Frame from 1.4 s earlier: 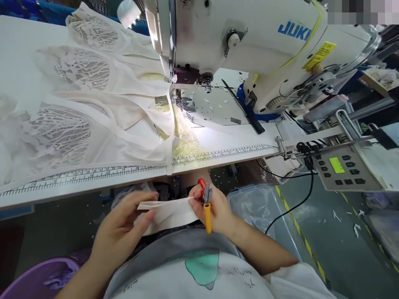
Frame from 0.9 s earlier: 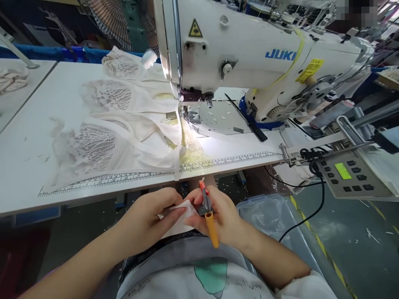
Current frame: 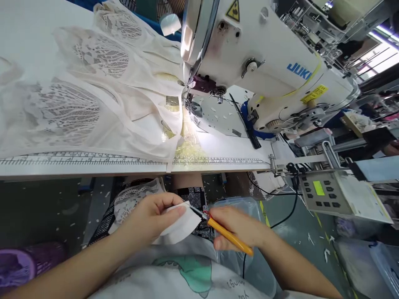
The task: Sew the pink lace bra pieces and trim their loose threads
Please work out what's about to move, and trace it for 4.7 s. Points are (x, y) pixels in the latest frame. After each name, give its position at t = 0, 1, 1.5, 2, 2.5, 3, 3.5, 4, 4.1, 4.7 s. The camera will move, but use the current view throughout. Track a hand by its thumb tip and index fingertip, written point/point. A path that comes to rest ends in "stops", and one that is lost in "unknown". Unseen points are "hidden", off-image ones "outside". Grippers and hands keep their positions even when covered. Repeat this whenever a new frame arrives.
red and orange handled scissors: (215, 224) (217, 218) (201, 189) (190, 170) (163, 172) (155, 183) (156, 199) (154, 190) (154, 190) (155, 193)
pale pink lace bra: (163, 218) (165, 215) (145, 215) (100, 193) (125, 193) (136, 178) (141, 180) (145, 178) (145, 177) (144, 181)
left hand: (190, 209)/(184, 219) (196, 205)/(185, 216) (180, 178)/(183, 181) (137, 143)/(157, 141) unknown
right hand: (210, 249)/(222, 229) (206, 233)/(226, 227) (183, 191)/(192, 190) (161, 177)/(163, 175) (179, 168)/(169, 170) (167, 165)/(161, 170) (166, 179)/(159, 182) (170, 171)/(163, 175) (171, 172)/(163, 174) (172, 177)/(164, 182)

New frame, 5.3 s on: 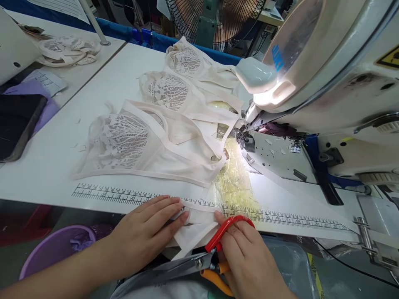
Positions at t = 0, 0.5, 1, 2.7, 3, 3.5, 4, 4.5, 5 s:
red and orange handled scissors: (203, 262) (201, 256) (204, 253) outside (316, 284) (235, 168) outside outside (247, 284)
pale pink lace bra: (192, 231) (190, 230) (189, 224) (184, 244) (162, 231) stops
pale pink lace bra: (140, 145) (140, 145) (140, 145) (140, 145) (140, 145) (142, 157) (160, 278) outside (179, 293)
left hand: (168, 227)/(188, 218) (169, 225)/(187, 216) (172, 220)/(195, 212) (135, 297)/(156, 271) (122, 256)/(137, 224) (46, 130)/(90, 144) (140, 286)/(155, 270) outside outside
right hand: (227, 241)/(214, 238) (226, 238)/(215, 233) (231, 235)/(217, 233) outside (296, 277)/(300, 275) (218, 179)/(230, 183) outside outside outside/(258, 294)

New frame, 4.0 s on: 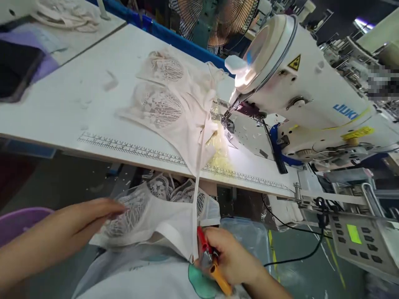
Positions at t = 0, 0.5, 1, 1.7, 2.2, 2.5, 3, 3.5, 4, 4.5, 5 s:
red and orange handled scissors: (209, 259) (222, 259) (220, 209) (213, 198) (207, 205) (208, 201) (224, 213) (217, 217) (227, 216) (220, 232) (221, 229)
pale pink lace bra: (150, 221) (166, 235) (164, 233) (163, 227) (180, 224) (183, 219) (187, 212) (191, 209) (186, 219) (189, 215) (189, 215)
left hand: (138, 211)/(149, 208) (187, 225)/(177, 232) (183, 216)/(170, 221) (181, 207)/(181, 219) (192, 212)/(199, 218) (196, 212)/(202, 216) (188, 201)/(184, 185) (192, 212)/(206, 195) (206, 210)/(199, 217) (206, 205)/(194, 213) (205, 206)/(196, 214)
right hand: (199, 268)/(209, 265) (209, 270)/(216, 266) (216, 226)/(226, 220) (204, 218)/(220, 208) (195, 220)/(205, 211) (202, 213)/(209, 206) (209, 213)/(214, 212) (207, 215)/(214, 214) (219, 232)/(221, 225) (210, 254)/(226, 241) (209, 235)/(226, 239)

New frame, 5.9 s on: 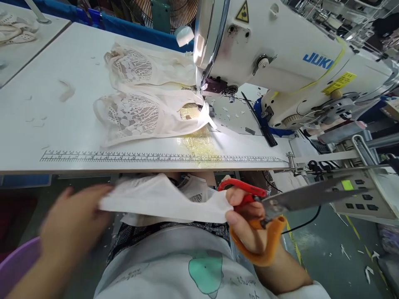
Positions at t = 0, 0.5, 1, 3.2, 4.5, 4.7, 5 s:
red and orange handled scissors: (268, 209) (276, 204) (219, 157) (207, 244) (209, 202) (205, 202) (205, 193)
pale pink lace bra: (163, 199) (176, 206) (149, 203) stops
pale pink lace bra: (147, 115) (147, 115) (147, 115) (149, 230) (153, 240) (151, 240) (155, 235)
right hand: (225, 211)/(230, 206) (270, 204)/(273, 204) (216, 162)/(220, 161) (196, 242)/(208, 244) (203, 225)/(222, 203) (199, 226)/(218, 202) (195, 214)/(212, 200)

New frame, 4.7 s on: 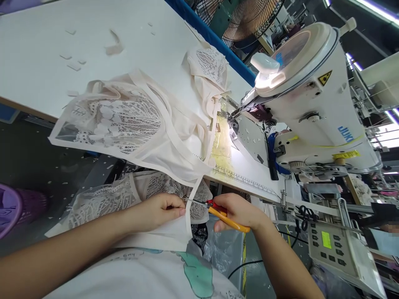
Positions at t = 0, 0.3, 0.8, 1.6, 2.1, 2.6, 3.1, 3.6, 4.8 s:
red and orange handled scissors: (216, 212) (218, 203) (203, 214) (208, 214) (222, 223) (219, 220) (220, 219) (217, 222) (216, 229)
pale pink lace bra: (153, 235) (163, 229) (198, 226) (203, 222) (201, 222) (195, 222) (199, 220) (217, 231) (219, 222)
left hand: (190, 211)/(183, 221) (189, 212)/(182, 225) (189, 212)/(191, 224) (195, 215)/(194, 216) (197, 209)/(189, 202) (190, 205)/(181, 214) (188, 198)/(179, 201) (207, 211)/(198, 220) (208, 205)/(196, 213)
right hand: (209, 235)/(226, 215) (209, 222)/(221, 212) (189, 223)/(196, 218) (197, 223)/(203, 213) (206, 221)/(211, 220) (205, 221)/(208, 215) (206, 214)/(211, 214) (205, 222)/(210, 216) (209, 242)/(219, 241)

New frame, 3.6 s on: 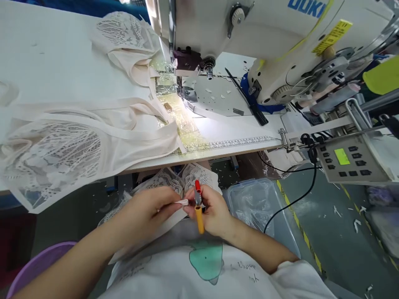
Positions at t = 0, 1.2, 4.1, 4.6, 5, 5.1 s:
red and orange handled scissors: (199, 205) (206, 210) (185, 115) (160, 122) (181, 252) (177, 259)
pale pink lace bra: (165, 226) (161, 218) (119, 228) stops
pale pink lace bra: (81, 149) (81, 149) (97, 148) (50, 172) (129, 248) (122, 255)
left hand: (180, 202)/(179, 213) (179, 195)/(173, 208) (6, 119)/outside unknown
right hand: (182, 212)/(191, 203) (196, 227)/(216, 218) (186, 124)/(188, 125) (137, 133)/(155, 140) (169, 282)/(188, 253) (178, 274)/(193, 256)

